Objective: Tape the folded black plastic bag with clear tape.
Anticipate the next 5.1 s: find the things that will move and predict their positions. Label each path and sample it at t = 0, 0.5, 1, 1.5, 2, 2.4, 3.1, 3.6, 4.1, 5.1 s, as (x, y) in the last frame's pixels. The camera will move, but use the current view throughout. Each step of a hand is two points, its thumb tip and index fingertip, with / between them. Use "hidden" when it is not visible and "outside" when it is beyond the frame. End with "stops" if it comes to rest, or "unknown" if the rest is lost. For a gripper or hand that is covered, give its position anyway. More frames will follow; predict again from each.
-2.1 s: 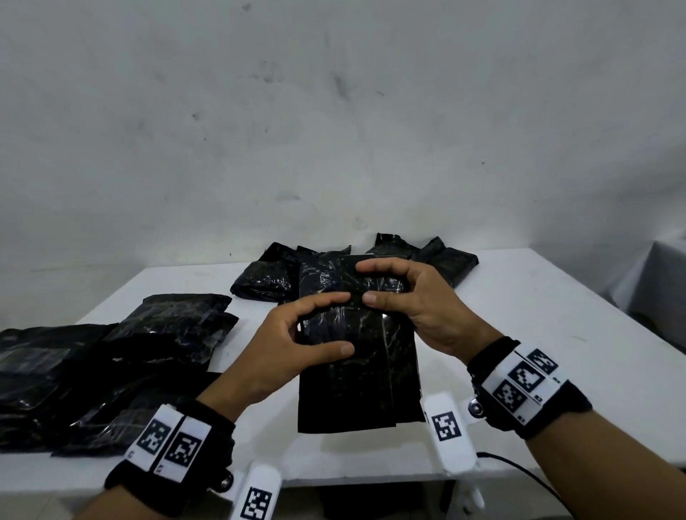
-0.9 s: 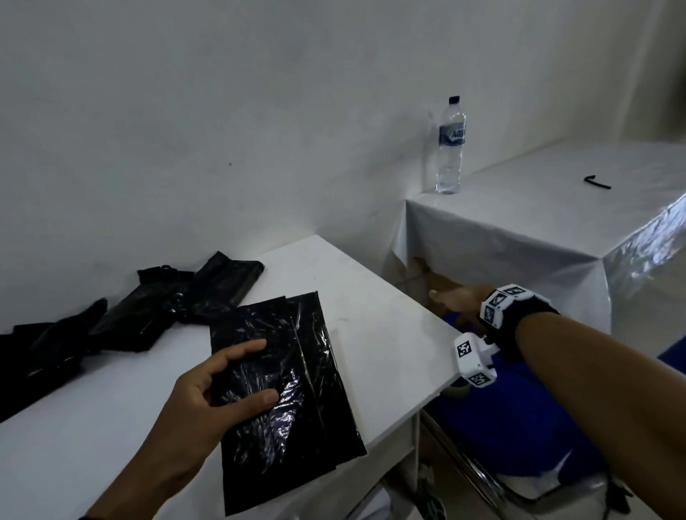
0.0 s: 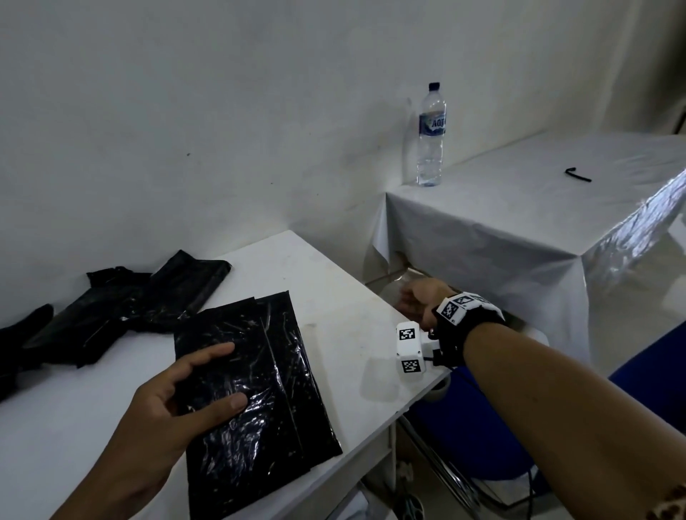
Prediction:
flat black plastic bag: (253, 399) (243, 399) (238, 398) (221, 400) (146, 415) outside outside outside outside outside
strip of clear tape: hidden (392, 288) (393, 286) (373, 260) (262, 248) (5, 453) outside outside outside outside
left hand: (239, 441)/(239, 355) (224, 444)/(229, 354) (224, 429)/(223, 353) (205, 430)/(204, 353) (133, 436)/(116, 349) outside outside outside outside outside
right hand: (401, 293)/(401, 289) (401, 302)/(398, 280) (408, 286)/(415, 273) (379, 260)/(375, 244) (266, 253)/(259, 191) (28, 471)/outside outside outside outside outside

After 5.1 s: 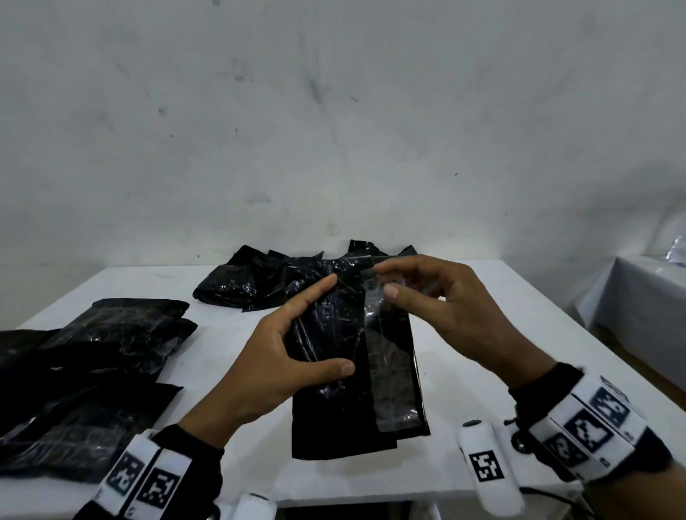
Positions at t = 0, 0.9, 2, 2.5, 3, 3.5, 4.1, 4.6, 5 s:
flat black plastic bag: (354, 357) (349, 361) (350, 316) (337, 336) (329, 358) (322, 412) (318, 420) (316, 417) (313, 421)
strip of clear tape: (389, 352) (386, 352) (355, 341) (334, 360) (328, 381) (336, 426) (326, 435) (319, 436) (315, 437)
left hand: (348, 374)/(336, 282) (347, 376)/(337, 283) (297, 345)/(277, 314) (259, 351)/(257, 329) (260, 366)/(239, 333) (302, 490)/(314, 432) (304, 502)/(311, 438) (304, 502)/(313, 439) (281, 508)/(295, 443)
right hand: (385, 290)/(376, 273) (378, 265)/(386, 248) (422, 323)/(416, 321) (396, 347)/(401, 342) (388, 366)/(392, 362) (372, 407)/(381, 401) (331, 484)/(348, 422) (311, 471)/(326, 409) (323, 462)/(344, 407)

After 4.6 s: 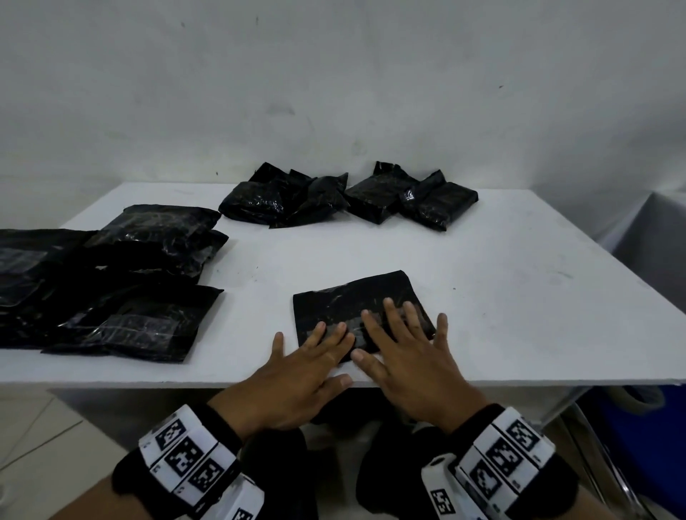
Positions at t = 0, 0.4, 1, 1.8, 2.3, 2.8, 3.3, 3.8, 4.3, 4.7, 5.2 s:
flat black plastic bag: (359, 314) (354, 319) (360, 314) (358, 318) (357, 323) (348, 324) (356, 329) (338, 339) (313, 307) (297, 289) (265, 302)
strip of clear tape: (362, 330) (357, 332) (360, 330) (360, 330) (367, 335) (349, 337) (365, 338) (345, 353) (320, 333) (304, 315) (275, 332)
left hand: (353, 379)/(353, 335) (333, 382)/(336, 338) (357, 367)/(356, 323) (337, 365)/(329, 326) (341, 356)/(338, 324) (362, 350)/(342, 300) (339, 302)/(322, 277) (313, 339)/(305, 295) (257, 283)/(262, 274) (205, 235)/(234, 246) (189, 245)/(204, 250)
right hand: (359, 356)/(365, 311) (365, 352)/(380, 311) (358, 355)/(364, 316) (383, 345)/(397, 311) (392, 338)/(406, 306) (358, 329)/(368, 294) (396, 310)/(400, 292) (384, 309)/(401, 294) (359, 284)/(357, 282) (359, 268)/(352, 263) (346, 228)/(336, 260)

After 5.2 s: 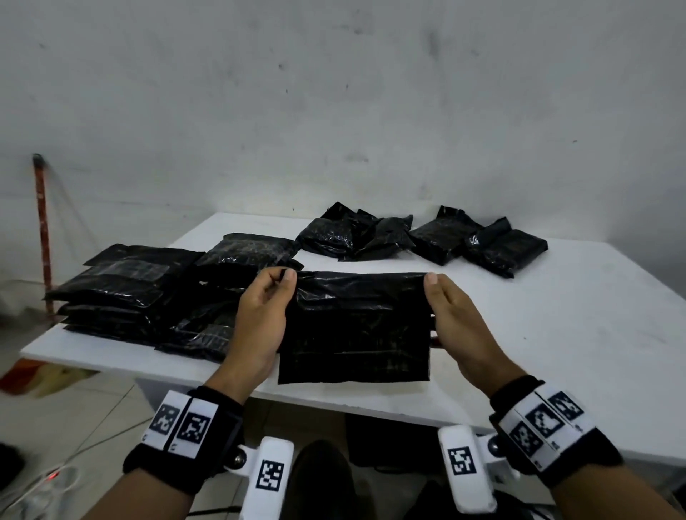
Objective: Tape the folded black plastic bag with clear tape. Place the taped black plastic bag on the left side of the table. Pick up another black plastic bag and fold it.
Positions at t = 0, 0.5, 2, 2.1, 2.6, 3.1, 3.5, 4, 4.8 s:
flat black plastic bag: (356, 327) (347, 329) (248, 329) (247, 330) (247, 333) (250, 332) (232, 318) stops
strip of clear tape: (356, 357) (343, 353) (243, 344) (242, 345) (240, 348) (250, 338) hidden hidden hidden
black plastic bag with loose flap: (506, 250) (506, 250) (506, 250) (506, 250) (506, 250) (506, 250) (506, 250) (506, 250) (501, 268)
left hand: (291, 271)/(303, 277) (250, 286)/(279, 295) (240, 321)/(239, 298) (243, 326)/(241, 301) (241, 332)/(240, 304) (246, 308)/(240, 290) (353, 281)/(351, 269) (485, 260)/(474, 254) (493, 264)/(482, 260)
right hand: (429, 268)/(413, 296) (414, 270)/(413, 302) (248, 330)/(256, 306) (248, 332)/(257, 309) (242, 341)/(255, 313) (290, 313)/(294, 303) (391, 299)/(391, 299) (525, 269)/(523, 274) (521, 265)/(517, 272)

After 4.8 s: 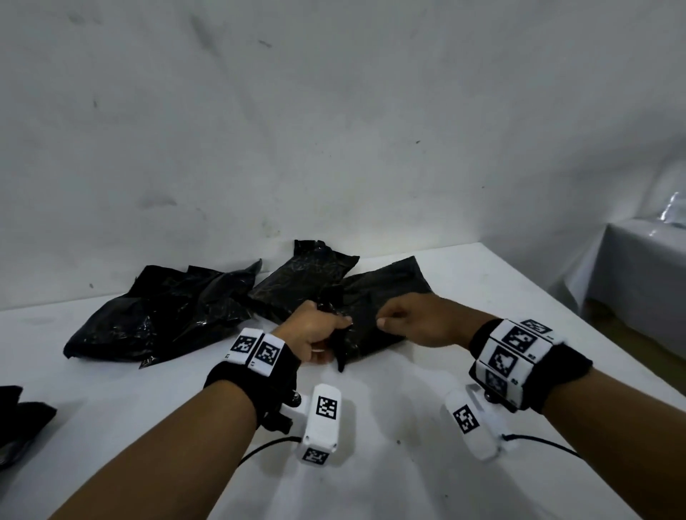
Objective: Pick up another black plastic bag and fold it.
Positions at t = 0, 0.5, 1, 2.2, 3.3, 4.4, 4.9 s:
black plastic bag with loose flap: (377, 303) (346, 335) (283, 413) (249, 441) (248, 432) (243, 437) (248, 444)
left hand: (351, 322)/(338, 317) (280, 371)/(281, 338) (166, 481)/(178, 443) (58, 503)/(76, 482) (34, 479)/(31, 493) (29, 480)/(45, 486) (52, 507)/(63, 483)
right hand: (380, 322)/(379, 330) (397, 328)/(415, 299) (318, 428)/(314, 411) outside/(173, 440) (316, 423)/(305, 400) (311, 429)/(299, 415) (312, 444)/(309, 409)

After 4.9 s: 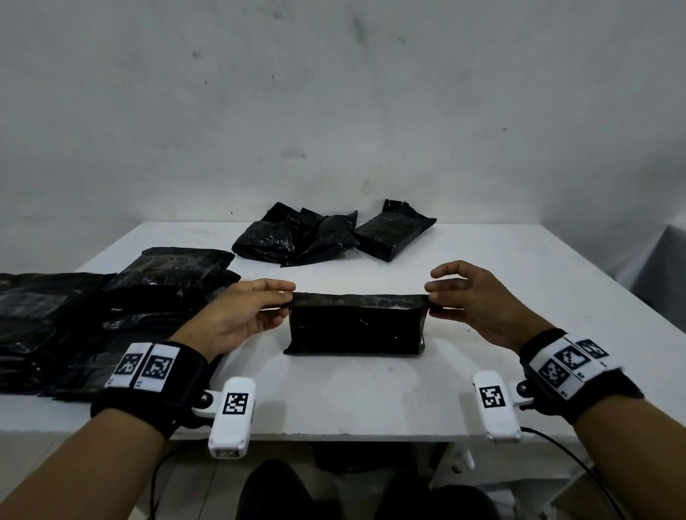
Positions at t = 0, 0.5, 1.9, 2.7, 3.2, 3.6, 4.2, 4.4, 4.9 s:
black plastic bag with loose flap: (357, 324) (356, 330) (345, 331) (353, 336) (340, 321) (339, 319) (336, 317) (336, 329) (341, 343)
left hand: (289, 302)/(294, 292) (290, 329)/(284, 301) (289, 333)/(295, 308) (360, 328)/(370, 299) (346, 316)/(345, 284) (342, 318)/(345, 284) (334, 316)/(342, 285) (339, 323)/(348, 292) (346, 334)/(350, 277)
right hand: (431, 299)/(431, 279) (430, 327)/(425, 301) (372, 315)/(368, 298) (374, 321)/(373, 287) (416, 252)/(408, 271) (401, 241)/(396, 275) (395, 258)/(403, 282) (397, 246)/(410, 280) (379, 264)/(385, 256)

